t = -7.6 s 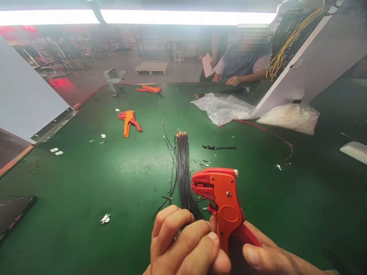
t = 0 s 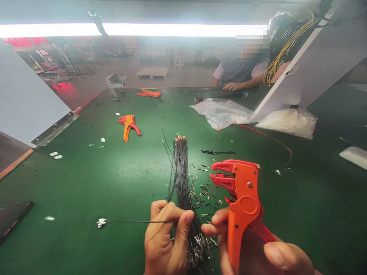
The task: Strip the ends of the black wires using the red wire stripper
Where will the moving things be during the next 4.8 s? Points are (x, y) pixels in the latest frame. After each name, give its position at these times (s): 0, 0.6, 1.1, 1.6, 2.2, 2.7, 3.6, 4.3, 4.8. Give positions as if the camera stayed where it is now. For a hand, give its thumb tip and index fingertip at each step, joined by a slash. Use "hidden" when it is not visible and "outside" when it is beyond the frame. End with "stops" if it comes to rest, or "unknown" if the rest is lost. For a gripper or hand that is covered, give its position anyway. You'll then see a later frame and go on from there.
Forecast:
red and orange wire stripper: (246, 205) (243, 211) (242, 210) (238, 214) (241, 219) (236, 224) (227, 233) (236, 229) (236, 235)
single black wire: (150, 222) (147, 238) (152, 246) (150, 230) (162, 250) hidden hidden hidden (149, 247)
left hand: (186, 214)/(189, 229) (194, 219)/(200, 232) (192, 218)/(198, 234) (181, 209)/(186, 224) (185, 215)/(191, 226) (200, 224)/(202, 231) (213, 232)/(211, 242) (200, 233)/(196, 235) (177, 222)/(184, 222)
right hand: (268, 252)/(218, 220) (269, 261)/(215, 231) (263, 259)/(214, 240) (264, 261)/(216, 246) (256, 272)/(205, 226) unknown

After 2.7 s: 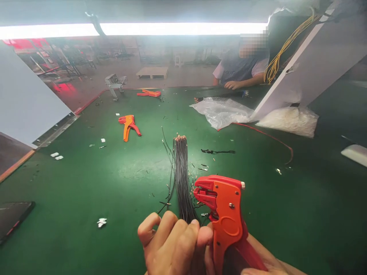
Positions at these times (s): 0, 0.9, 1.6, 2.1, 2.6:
red and orange wire stripper: (235, 223) (226, 232) (236, 228) (236, 234) (235, 243)
left hand: (199, 223)/(200, 231) (212, 231)/(210, 241) (199, 232)/(195, 234) (175, 221)/(183, 222) (187, 228)/(191, 232)

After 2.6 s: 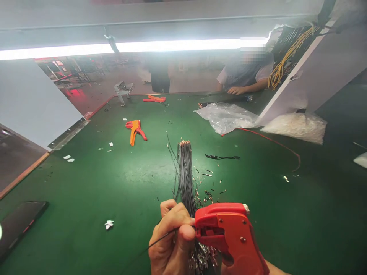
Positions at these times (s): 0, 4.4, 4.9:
single black wire: (158, 241) (157, 217) (165, 207)
left hand: (193, 231)/(197, 236) (186, 210)/(185, 233) (183, 207)/(184, 237)

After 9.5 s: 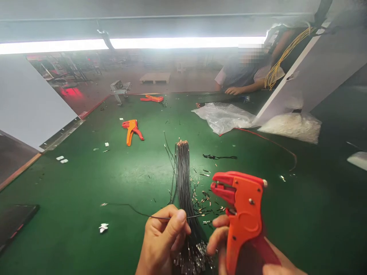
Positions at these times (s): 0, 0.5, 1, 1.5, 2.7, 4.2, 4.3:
red and orange wire stripper: (247, 220) (240, 214) (240, 209) (240, 208) (245, 196) (229, 190) (229, 190)
single black wire: (150, 216) (154, 220) (152, 221) (153, 222) (158, 230) (208, 238) (210, 238)
left hand: (185, 210)/(185, 236) (197, 220)/(195, 248) (198, 219)/(200, 248) (199, 216)/(194, 249) (185, 211)/(189, 232) (206, 235)/(215, 236) (207, 235)/(215, 237)
right hand: (273, 271)/(218, 218) (270, 263)/(221, 231) (264, 244)/(225, 234) (269, 249)/(229, 238) (255, 223)/(226, 201) (225, 224)/(219, 230) (227, 224)/(221, 232)

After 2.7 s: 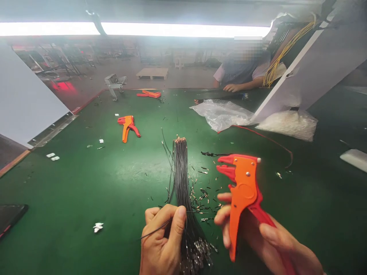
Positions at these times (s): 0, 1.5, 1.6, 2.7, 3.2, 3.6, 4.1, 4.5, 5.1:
red and orange wire stripper: (245, 194) (228, 187) (228, 187) (228, 187) (228, 187) (228, 187) (228, 187) (245, 190) (214, 204)
single black wire: (155, 231) (207, 237) (209, 237) (227, 255) (218, 243) (192, 259) (181, 250) (174, 255) hidden
left hand: (183, 210)/(187, 232) (205, 234)/(213, 235) (205, 234)/(213, 236) (220, 250)/(221, 260) (209, 241)/(210, 255) (201, 231)/(209, 246) (188, 219)/(197, 232) (182, 220)/(190, 233) (180, 220)/(186, 235)
right hand: (255, 221)/(225, 199) (224, 222)/(218, 229) (226, 223)/(220, 230) (240, 220)/(238, 228) (229, 236)/(217, 229) (228, 224)/(219, 229) (225, 213)/(237, 184) (247, 199)/(235, 193) (235, 267)/(207, 234)

